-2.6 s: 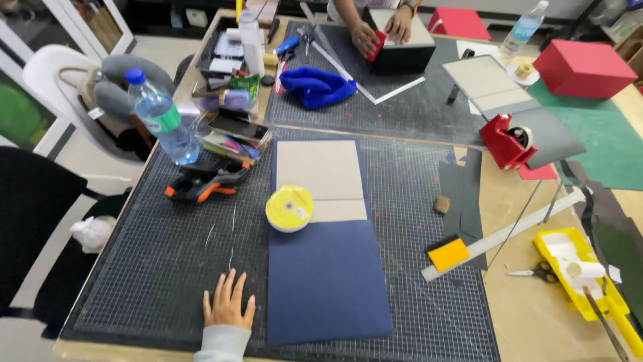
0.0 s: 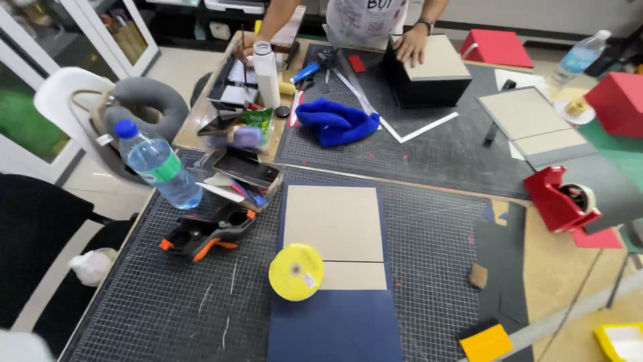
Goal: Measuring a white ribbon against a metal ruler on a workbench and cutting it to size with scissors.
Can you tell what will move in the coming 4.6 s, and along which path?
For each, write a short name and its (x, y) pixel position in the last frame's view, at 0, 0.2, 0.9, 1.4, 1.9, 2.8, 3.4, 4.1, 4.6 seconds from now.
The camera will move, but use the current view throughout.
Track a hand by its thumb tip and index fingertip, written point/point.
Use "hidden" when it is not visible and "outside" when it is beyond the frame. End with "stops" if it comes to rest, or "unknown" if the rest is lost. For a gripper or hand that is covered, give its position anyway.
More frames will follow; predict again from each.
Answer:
yellow spool of white ribbon: (296, 271) (296, 271) (296, 271) (296, 271) (320, 283) outside outside outside outside

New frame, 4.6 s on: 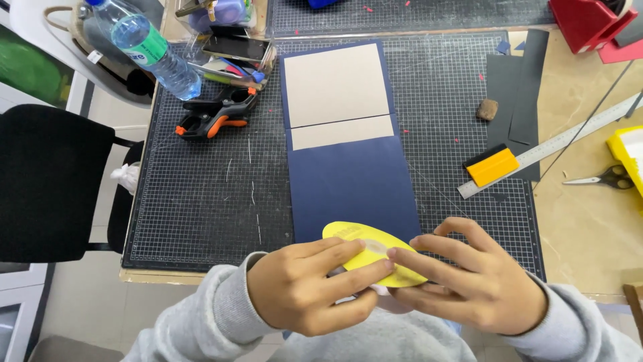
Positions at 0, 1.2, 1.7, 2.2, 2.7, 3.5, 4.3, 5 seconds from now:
yellow spool of white ribbon: (374, 261) (379, 251) (389, 260) (389, 260) (372, 227) (382, 237) (372, 233) (371, 241)
left hand: (374, 294)/(363, 293) (388, 274)/(373, 279) (383, 273)/(381, 275) (386, 269)/(376, 275) (356, 233)/(358, 235) (365, 236)/(370, 239) (351, 242)/(354, 246) (345, 251)/(351, 254)
right hand: (400, 288)/(401, 286) (412, 274)/(420, 280) (409, 277)/(406, 274) (391, 274)/(388, 267) (436, 254)/(436, 248) (409, 248)/(408, 241) (391, 252)/(409, 252) (426, 269)/(416, 266)

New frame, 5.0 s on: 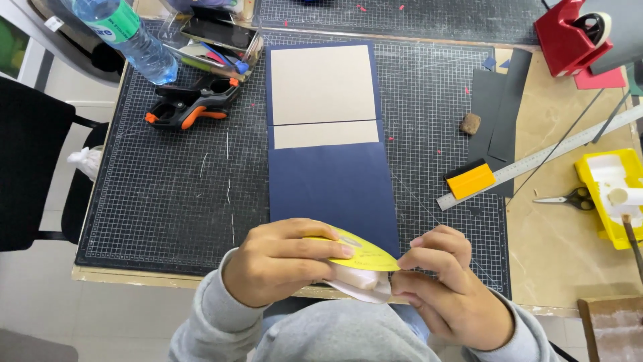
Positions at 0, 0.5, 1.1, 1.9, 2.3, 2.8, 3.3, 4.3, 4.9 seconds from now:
yellow spool of white ribbon: (354, 259) (356, 263) (354, 271) (357, 285) (357, 301) (351, 291) (346, 284) (346, 275) (315, 235)
left hand: (326, 272)/(332, 272) (332, 283)/(334, 278) (336, 297)/(343, 294) (333, 306)/(341, 305) (345, 315)/(344, 306) unknown
right hand: (406, 288)/(396, 283) (395, 292)/(389, 284) (377, 303)/(378, 303) (388, 316)/(389, 314) (372, 321)/(359, 312) (363, 296)/(354, 283) (392, 304)/(377, 293) (389, 290)/(389, 292) (401, 259)/(408, 260)

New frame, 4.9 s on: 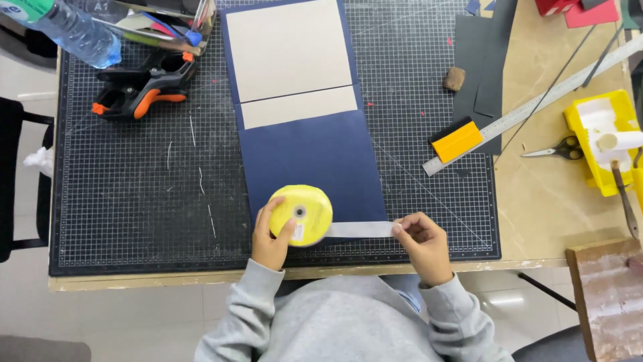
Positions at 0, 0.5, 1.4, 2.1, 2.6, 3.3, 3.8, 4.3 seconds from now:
black-handled scissors: (558, 150) (558, 150) (527, 173) (421, 267) (384, 266) stops
left hand: (294, 221)/(282, 199) (376, 241)/(385, 218) (356, 220)/(377, 223) (364, 232)/(375, 219) (363, 238)/(371, 231) (364, 238)/(373, 231) (368, 243)/(375, 236) (368, 245)/(375, 238)
right hand: (391, 230)/(398, 230) (384, 236)/(390, 231) (533, 187)/(544, 185) (428, 286)/(427, 273) (384, 283)/(389, 287) stops

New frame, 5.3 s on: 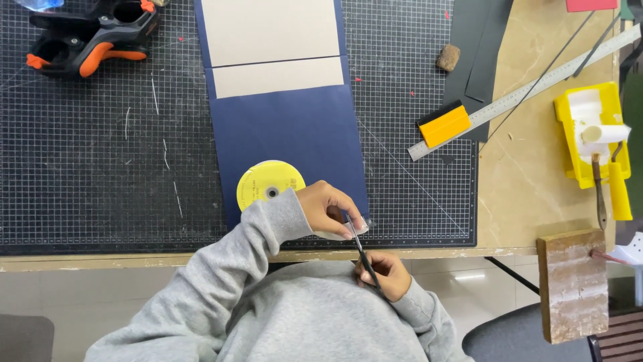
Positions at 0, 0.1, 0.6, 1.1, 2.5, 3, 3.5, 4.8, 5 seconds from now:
black-handled scissors: (362, 253) (361, 254) (360, 255) (399, 261) (409, 213) stops
long metal ruler: (526, 92) (526, 92) (526, 92) (526, 92) (526, 92) (526, 92) (516, 96) (516, 97) (508, 97)
orange squeegee with black edge: (444, 125) (444, 125) (444, 125) (444, 125) (444, 125) (452, 123) (386, 59) stops
small white ribbon offcut: hidden hidden hidden (358, 219) (510, 237) (572, 276) (599, 284) (564, 279) (564, 279)
left hand: (352, 238)/(359, 230) (352, 239)/(360, 232) (352, 241)/(358, 233) (349, 234)/(360, 220) (343, 218)/(356, 195) (442, 177)/(453, 142) (422, 144)/(414, 111) (415, 135)/(411, 141) (393, 132)/(398, 141)
right hand: (360, 274)/(367, 277) (360, 275)/(366, 276) (355, 273)/(361, 275) (397, 279)/(386, 265) (495, 226)/(492, 221) (580, 272)/(583, 276) (594, 285)/(594, 291) (575, 298)/(565, 297) (563, 266)/(570, 264)

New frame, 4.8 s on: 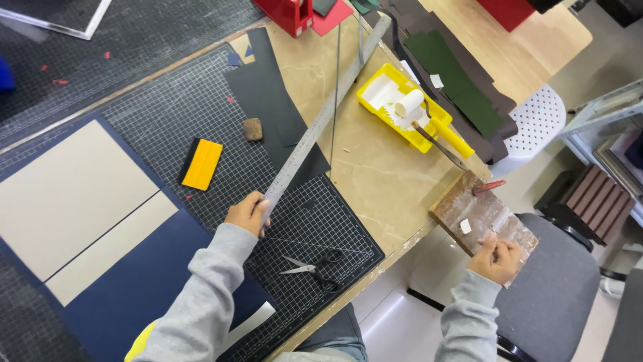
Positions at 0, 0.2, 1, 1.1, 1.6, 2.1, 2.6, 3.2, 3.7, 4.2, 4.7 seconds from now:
yellow spool of white ribbon: (144, 342) (144, 342) (144, 342) (144, 342) (170, 346) outside outside outside outside outside outside
black-handled scissors: (314, 268) (314, 268) (314, 268) (314, 268) (314, 268) (314, 268) (356, 227) (314, 252) stops
long metal ruler: (321, 121) (302, 135) outside outside (264, 252) (207, 268) (197, 271) stops
left hand: (266, 203)/(270, 206) (233, 222)/(245, 225) outside outside outside/(194, 330) outside/(182, 336) outside/(173, 334) outside outside outside outside
right hand: (490, 234)/(483, 237) (454, 221)/(456, 217) (239, 299)/(275, 298) (266, 282)/(299, 293) (290, 213)/(312, 232) (274, 241)/(266, 225) (361, 225)/(365, 217) (265, 327)/(262, 326) (336, 290)/(337, 292) (331, 257)/(331, 257) (301, 231)/(300, 227)

